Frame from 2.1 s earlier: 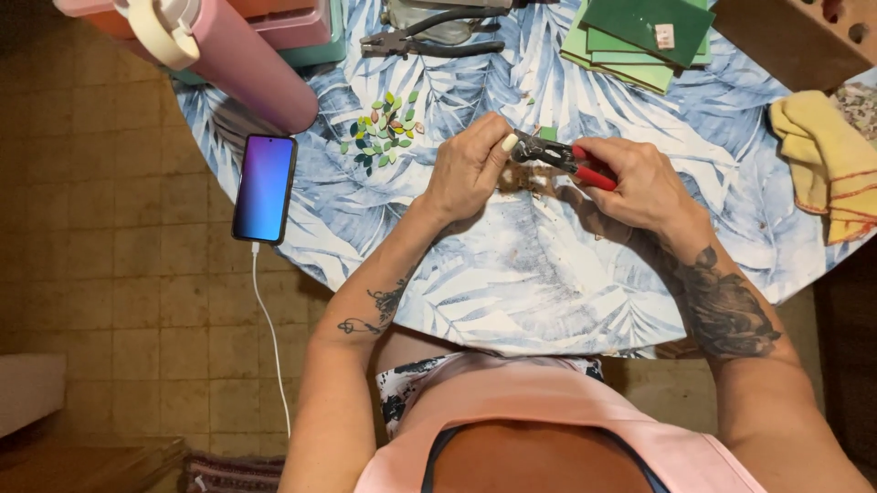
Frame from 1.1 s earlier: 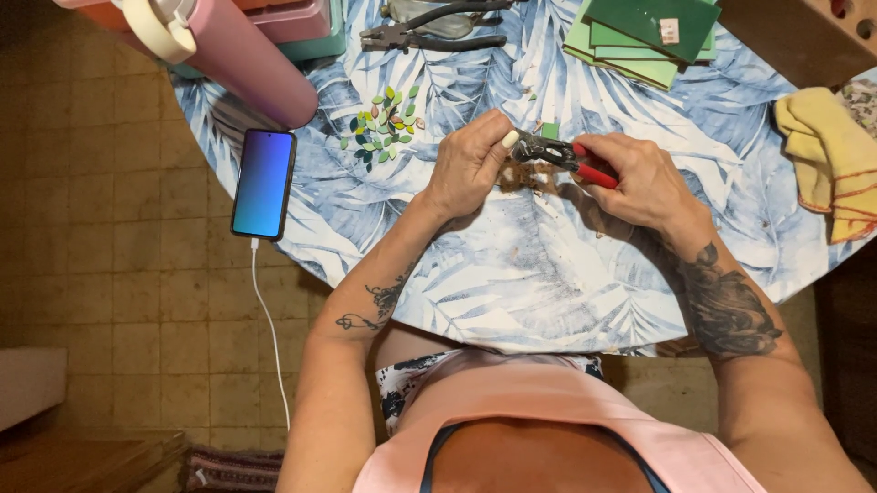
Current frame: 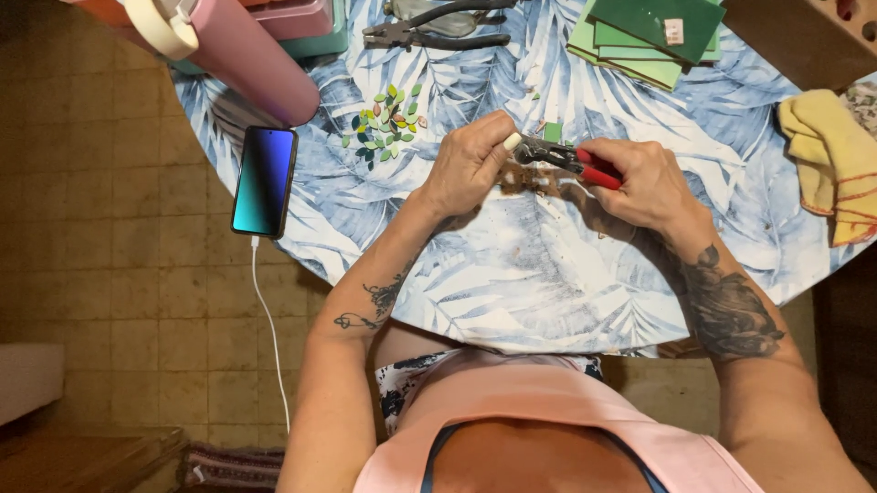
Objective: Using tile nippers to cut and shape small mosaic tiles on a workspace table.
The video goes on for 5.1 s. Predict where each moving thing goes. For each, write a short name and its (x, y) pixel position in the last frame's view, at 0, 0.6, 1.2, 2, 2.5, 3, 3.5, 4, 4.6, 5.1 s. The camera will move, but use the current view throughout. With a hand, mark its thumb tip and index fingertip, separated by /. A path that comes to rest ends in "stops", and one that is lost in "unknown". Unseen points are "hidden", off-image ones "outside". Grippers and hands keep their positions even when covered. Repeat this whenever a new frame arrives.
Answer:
red-handled tile nippers: (563, 156) (596, 118) (588, 127) (656, 96) (643, 90) (586, 132) (574, 144) (568, 147) stops
green square tile piece: hidden (499, 133) (499, 133) (499, 133) (504, 137) (523, 128) (519, 126) (526, 131) stops
small leaf-shaped green tile piece: (522, 141) hidden hidden hidden (430, 106) stops
left hand: (514, 135)/(509, 153) (397, 92)/(392, 91) (423, 102)/(416, 105) (486, 130)/(490, 113) (495, 140)/(496, 131) (510, 131)/(519, 116) (511, 123)/(514, 113) (514, 127)/(519, 121) stops
right hand: (592, 189)/(579, 153) (598, 145)/(602, 134) (593, 155)/(598, 135) (634, 115)/(623, 107) (624, 119)/(615, 107) (612, 162)/(608, 128) (598, 170)/(597, 128) (598, 175)/(592, 133) (586, 171)/(590, 137) (588, 175)/(587, 132)

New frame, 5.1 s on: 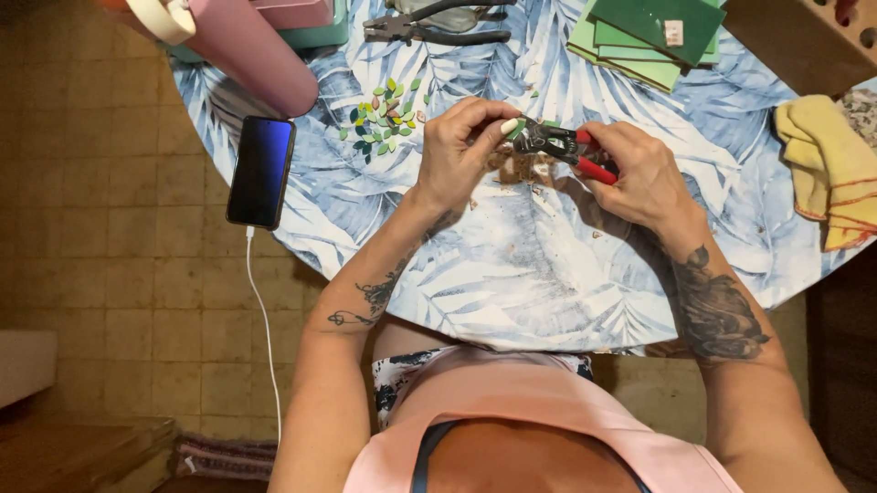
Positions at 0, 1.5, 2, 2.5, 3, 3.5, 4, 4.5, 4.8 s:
left hand: (507, 119)/(514, 113) (503, 129)/(501, 146) (502, 126)/(507, 145) (502, 125)/(505, 149) (505, 127)/(503, 147) (504, 135)/(498, 151) (510, 131)/(507, 145) stops

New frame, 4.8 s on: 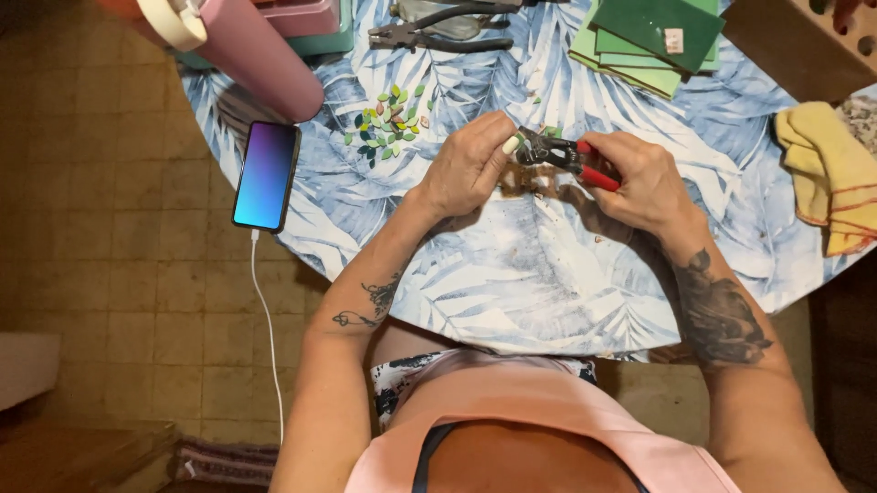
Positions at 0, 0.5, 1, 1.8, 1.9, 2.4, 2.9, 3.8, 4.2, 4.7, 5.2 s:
red-handled tile nippers: (566, 157) (561, 155) (565, 156) (564, 158) (564, 157) (568, 150) (556, 160) (508, 170) (450, 221) (683, 149) (846, 228)
green square tile piece: (522, 141) (517, 144) (517, 144) (517, 145) (516, 146) (505, 137) (502, 148) hidden hidden hidden hidden
left hand: (511, 141)/(511, 154) (508, 144)/(506, 154) (505, 143)/(510, 153) (506, 145)/(507, 155) (506, 145)/(507, 158) (495, 129)/(491, 145) (497, 135)/(505, 144) (426, 158)/(424, 169) (380, 189)/(371, 211) (696, 59)/(686, 55) outside/(871, 126)
right hand: (580, 180)/(581, 143) (583, 183)/(576, 139) (587, 180)/(583, 154) (586, 185)/(578, 145) (589, 185)/(579, 152) (591, 181)/(584, 142) (578, 186)/(573, 144) (530, 185)/(539, 159) (490, 216)/(482, 192) (691, 176)/(698, 135) (825, 252)/(864, 221)

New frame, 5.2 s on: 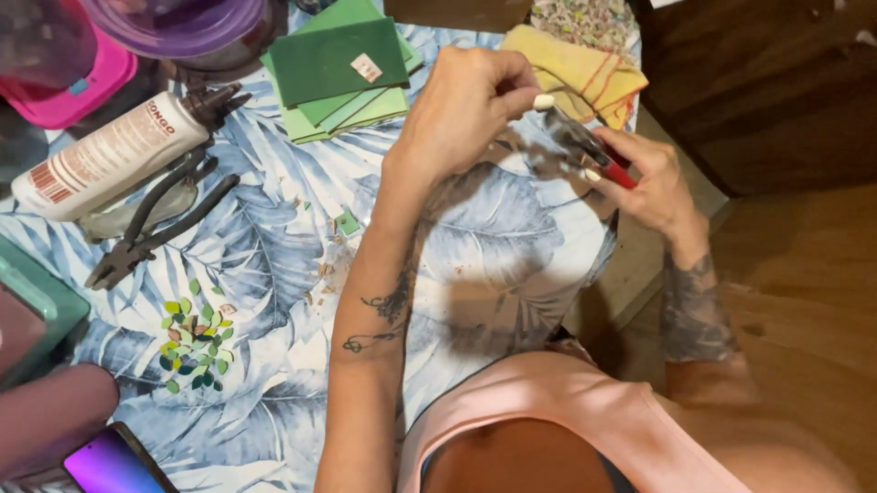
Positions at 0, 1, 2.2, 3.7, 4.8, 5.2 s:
red-handled tile nippers: (586, 147) (598, 162) (591, 170) (579, 187) (571, 188) (568, 193)
green square tile piece: hidden (556, 132) hidden (545, 167) (532, 170) (527, 179)
left hand: (539, 96)/(526, 103) (561, 114)/(539, 129) (550, 135)/(544, 147) (536, 160)/(536, 165) (525, 161)/(528, 169) (522, 170)/(521, 179)
right hand: (588, 176)/(593, 132) (607, 196)/(609, 143) (607, 203)/(603, 162) (593, 221)/(589, 184) (584, 223)/(585, 181) (580, 225)/(582, 181)

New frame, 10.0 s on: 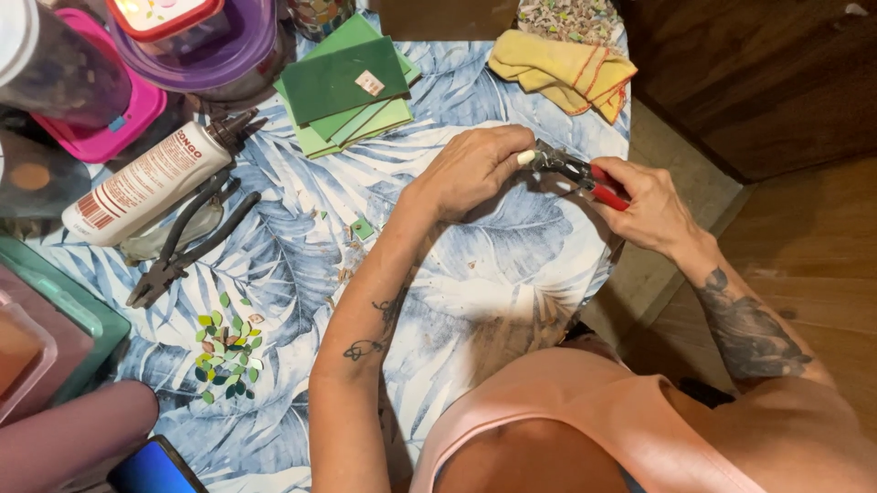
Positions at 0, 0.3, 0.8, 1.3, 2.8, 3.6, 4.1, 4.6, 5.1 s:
red-handled tile nippers: (578, 170) (579, 169) (581, 171) (580, 169) (577, 177) (572, 145) (557, 151) (569, 148) (543, 132)
green square tile piece: (536, 157) (537, 155) (537, 158) (538, 155) (533, 163) (535, 152) (530, 163) (514, 161) hidden
left hand: (520, 158)/(537, 155) (523, 152)/(540, 149) (522, 156)/(542, 149) (524, 152)/(545, 146) (521, 160)/(523, 168) (525, 143)/(539, 159) (531, 167)/(535, 181) (516, 158)/(496, 178) (475, 121)/(465, 134)
right hand: (594, 203)/(588, 169) (596, 204)/(592, 161) (597, 203)/(590, 168) (596, 204)/(591, 160) (594, 206)/(586, 174) (544, 170)/(570, 127) (528, 170)/(547, 133) (555, 170)/(554, 143) (533, 149)/(521, 142)

